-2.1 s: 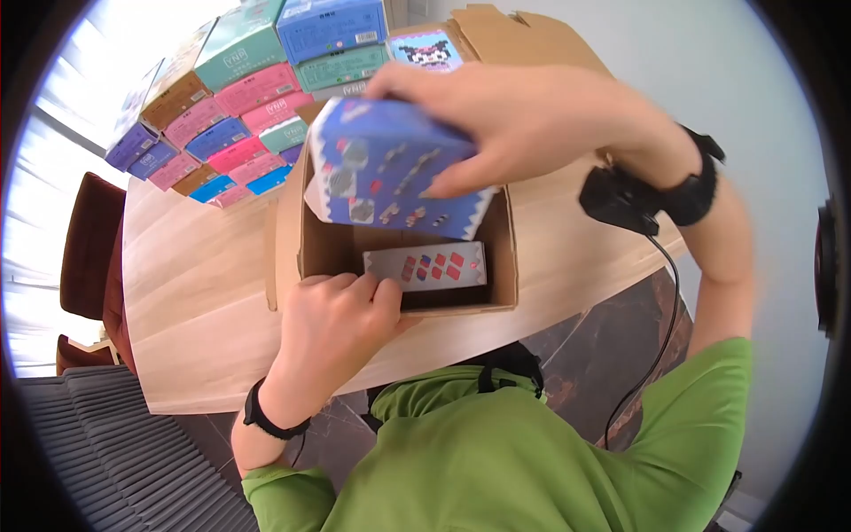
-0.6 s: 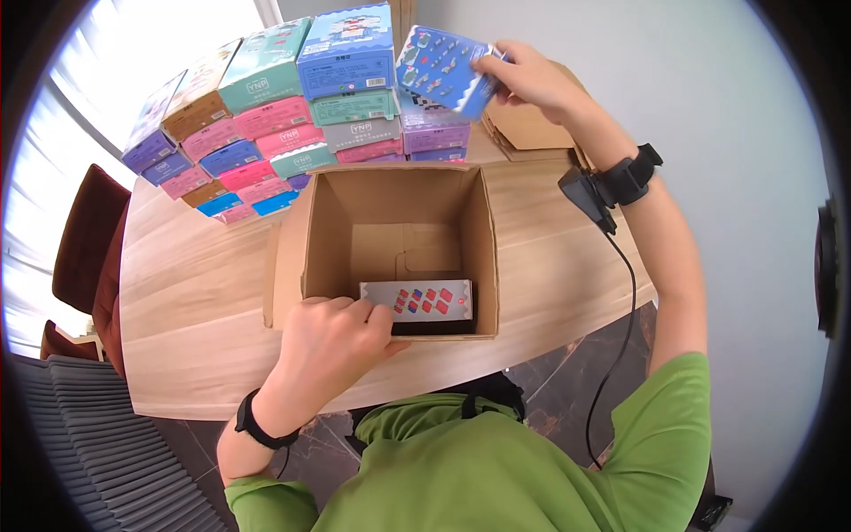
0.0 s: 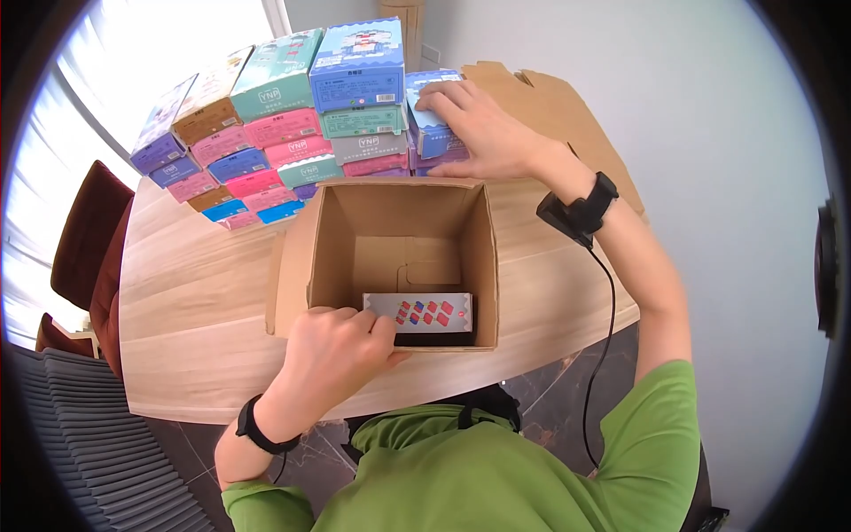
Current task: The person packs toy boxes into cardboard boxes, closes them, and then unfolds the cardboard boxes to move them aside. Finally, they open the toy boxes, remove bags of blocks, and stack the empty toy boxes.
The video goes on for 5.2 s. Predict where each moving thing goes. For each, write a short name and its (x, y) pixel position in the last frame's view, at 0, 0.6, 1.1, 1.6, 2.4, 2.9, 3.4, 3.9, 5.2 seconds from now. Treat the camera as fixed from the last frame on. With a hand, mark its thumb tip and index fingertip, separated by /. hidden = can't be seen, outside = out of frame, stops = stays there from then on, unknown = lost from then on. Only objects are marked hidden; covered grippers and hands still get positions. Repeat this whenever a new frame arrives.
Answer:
brown cardboard box: (399, 263) (399, 263) (399, 263) (399, 263) (399, 263) (365, 288) (290, 255) (321, 278) (462, 284)
blue toy box with duck figure: (433, 109) (447, 137) stops
grey toy box with robot figure: (419, 314) (419, 314) (385, 292) (505, 66) (445, 84) stops
left hand: (393, 358)/(363, 350) (393, 351)/(368, 343) (395, 352)/(370, 346) (398, 355)/(367, 350) (401, 355)/(371, 347) (328, 379)/(260, 354) (177, 304)/(203, 278) (235, 308)/(247, 295) (347, 378)/(359, 333)
right hand: (439, 156)/(426, 104) (440, 245)/(445, 234) (429, 314)/(363, 256) (533, 42)/(483, 49) (461, 58)/(452, 66) (544, 229)/(529, 220) (362, 343)/(321, 313) (401, 325)/(456, 308) (608, 160)/(621, 206)

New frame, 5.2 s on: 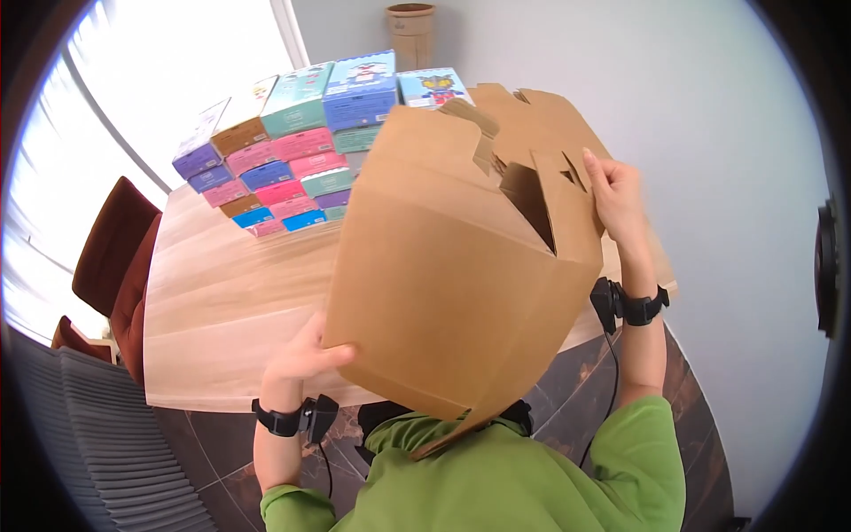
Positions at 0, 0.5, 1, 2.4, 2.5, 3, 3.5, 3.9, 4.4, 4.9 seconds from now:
brown cardboard box: (459, 266) (564, 281) (559, 240) (580, 220) (598, 199) (560, 129) (555, 151) (623, 136) (233, 336) (211, 347)
stack of flattened cardboard boxes: (545, 122) (545, 122) (545, 122) (545, 122) (545, 122) (545, 122) (557, 131) (606, 133) (258, 313) (218, 348)
left hand: (356, 347)/(370, 312) (522, 308)/(525, 248) (548, 234)/(534, 116) (530, 158)/(521, 140) (553, 157)/(548, 145) (511, 143)/(484, 132) (528, 149)/(511, 151) (590, 145)/(557, 109) (166, 399)/(138, 344) (178, 414)/(169, 399)
right hand: (585, 151)/(603, 192) (677, 165)/(671, 204) (655, 123)/(655, 163) (657, 243)/(648, 230) (673, 216)/(666, 208) (609, 122)/(614, 127) (597, 152)/(608, 170) (691, 190)/(685, 184) (448, 266)/(430, 163) (224, 321)/(244, 299)

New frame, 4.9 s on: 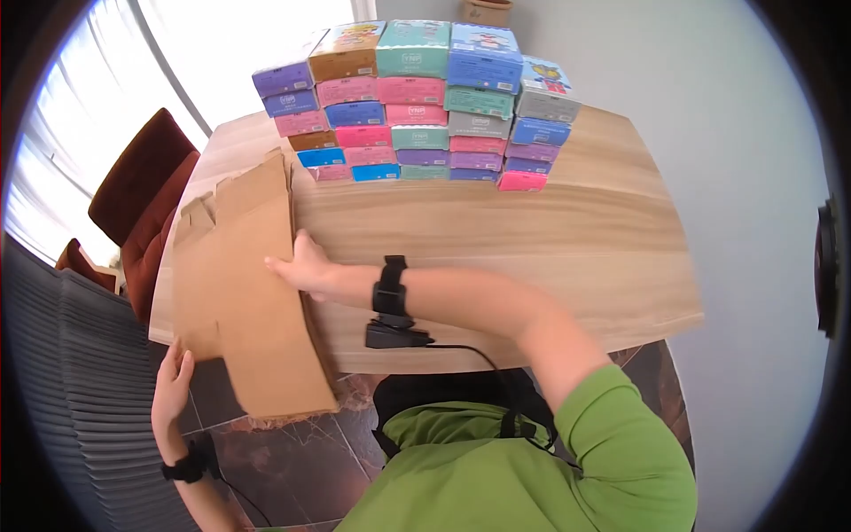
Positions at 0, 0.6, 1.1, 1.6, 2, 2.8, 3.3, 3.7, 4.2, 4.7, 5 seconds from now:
brown cardboard box: (246, 286) (221, 241) (219, 184) (217, 176) stops
stack of flattened cardboard boxes: (250, 290) (222, 245) (221, 187) (219, 178) stops
grey toy box with robot figure: (548, 88) (548, 88) (548, 88) (548, 88) (548, 88) (548, 88) (548, 88) (580, 69) (473, 188) (457, 185) (456, 189)
left hand: (187, 354)/(179, 337) (267, 338)/(225, 281) (227, 258)/(215, 218) (258, 179)/(254, 167) (285, 123)/(313, 121) (286, 124)/(314, 119) (253, 140)/(255, 137) (315, 149)/(318, 121) (440, 182)/(419, 148) (427, 176)/(420, 155) (430, 180)/(420, 157)
right hand: (268, 260)/(294, 242) (245, 233)/(274, 227) (306, 287)/(294, 277) (579, 172)/(568, 177) (553, 126)/(525, 131) (545, 120)/(514, 133) (539, 55)/(547, 54) (587, 45)/(586, 51) (511, 186)/(515, 186) (513, 190)/(513, 156) (496, 205)/(489, 195)

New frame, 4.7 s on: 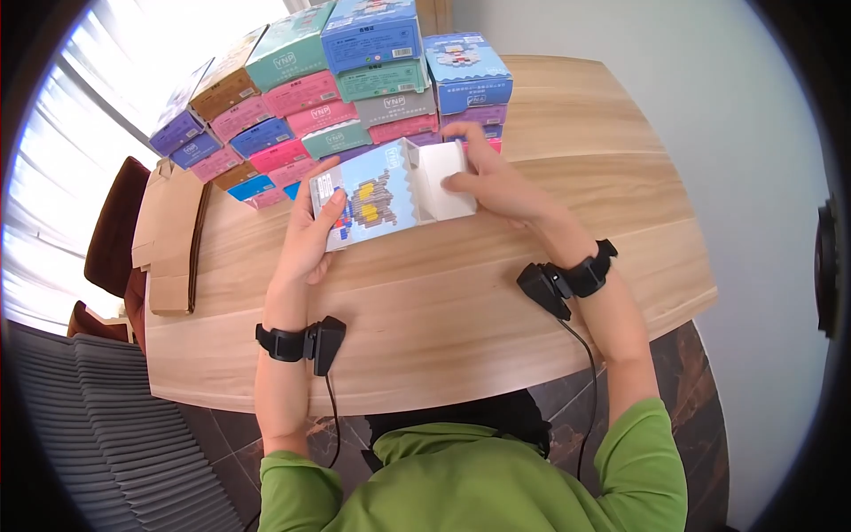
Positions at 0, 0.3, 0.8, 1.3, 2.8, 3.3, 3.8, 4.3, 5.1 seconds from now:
blue toy box with duck figure: (467, 70) (467, 70) (467, 70) (467, 70) (467, 70) (457, 81) (388, 188) (375, 240) (180, 266)
grey toy box with robot figure: (372, 194) (370, 201) (392, 238) (213, 267) (219, 282) (220, 267) (226, 269) stops
clear bag of pale blocks: hidden hidden hidden (612, 183) hidden hidden (642, 203) stops
left hand: (341, 190)/(336, 163) (343, 195)/(333, 167) (385, 286)/(358, 196) (222, 290)/(186, 270) (192, 190)/(203, 190) (231, 293)/(219, 251) (346, 259)/(324, 175) (366, 226)/(341, 181) (168, 273)/(165, 270)
right hand: (451, 178)/(446, 135) (428, 206)/(418, 194) (417, 233)/(401, 215) (635, 175)/(626, 166) (522, 37)/(510, 44) (456, 45)/(472, 51) (454, 127)/(460, 140) (400, 236)/(392, 221) (643, 189)/(645, 199)

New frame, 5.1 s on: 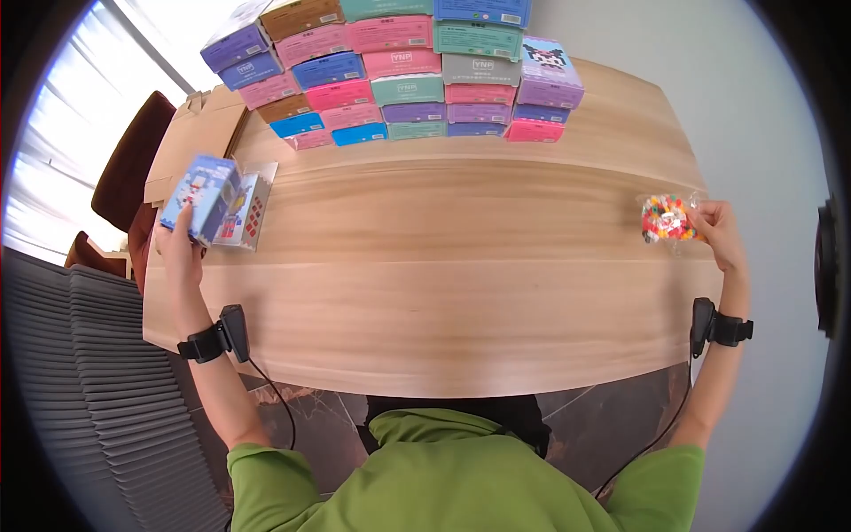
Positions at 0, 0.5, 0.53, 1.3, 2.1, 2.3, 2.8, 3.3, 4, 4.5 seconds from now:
blue toy box with duck figure: (201, 197) (217, 199) (215, 198) (215, 180) (234, 197) stops
purple toy box with black and white character: (549, 72) (549, 72) (549, 72) (552, 78) (632, 111) (609, 137) (487, 161) (429, 166) (437, 202) (440, 210)
clear bag of multicolored blocks: (668, 219) (652, 226) stops
left hand: (185, 202)/(182, 200) (227, 216)/(207, 191) (221, 215)/(206, 196) (229, 207)/(193, 177) (251, 228)/(200, 204) (253, 229)/(206, 197) (239, 241)/(194, 193) (364, 159)/(373, 139) (410, 184)/(397, 149) (413, 192)/(405, 159)
right hand: (688, 212)/(688, 221) (623, 134)/(627, 102) (614, 119)/(619, 88) (532, 64)/(554, 49) (663, 93)/(635, 75) (630, 104)/(595, 91) (496, 146)/(487, 134) (482, 162)/(475, 136) (474, 218)/(474, 203) (471, 232)/(473, 226)

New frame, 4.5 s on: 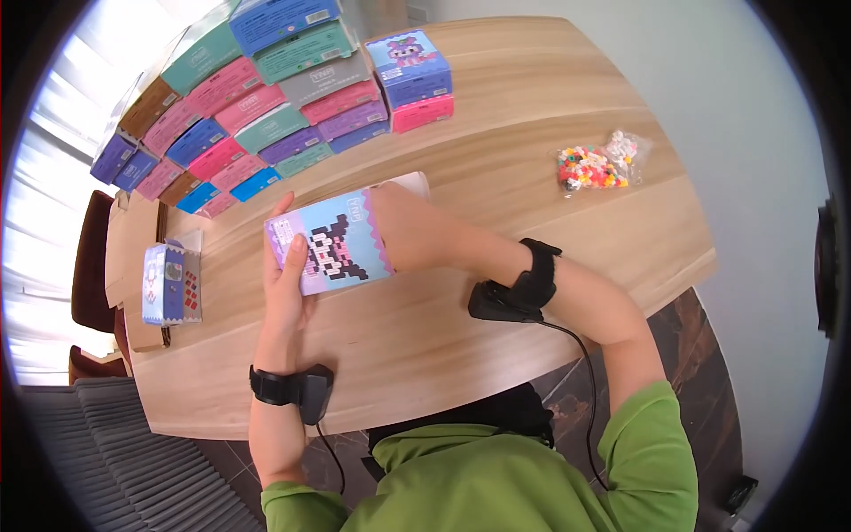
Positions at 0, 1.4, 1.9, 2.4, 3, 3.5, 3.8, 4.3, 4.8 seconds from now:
purple toy box with black and white character: (330, 241) (313, 220) (333, 216) (157, 277) (137, 289) (126, 292) stops
blue toy box with purple bear: (410, 68) (410, 68) (410, 68) (410, 68) (424, 68) (419, 78) (395, 146) (422, 166) (400, 106)
small orange and white packet: hidden (575, 130) (597, 143) (597, 143) (597, 143) (597, 143) (597, 143) (597, 143) hidden
large blue toy box with cat figure: (285, 21) (285, 21) (285, 21) (285, 21) (285, 21) (285, 21) (285, 21) (345, 90) (343, 27)
left hand: (295, 233)/(288, 199) (273, 225)/(290, 212) (321, 247)/(300, 204) (183, 319)/(118, 284) (151, 308)/(112, 307) (332, 225)/(282, 160) (366, 159)/(325, 127) (368, 141)/(352, 105) (352, 71)/(345, 59)
right hand: (374, 248)/(375, 242) (568, 181)/(563, 141) (404, 183)/(390, 135) (343, 198)/(335, 165) (394, 56)/(420, 37) (452, 62)/(497, 75) (417, 125)/(453, 127) (325, 44)/(379, 26) outside/(334, 10)

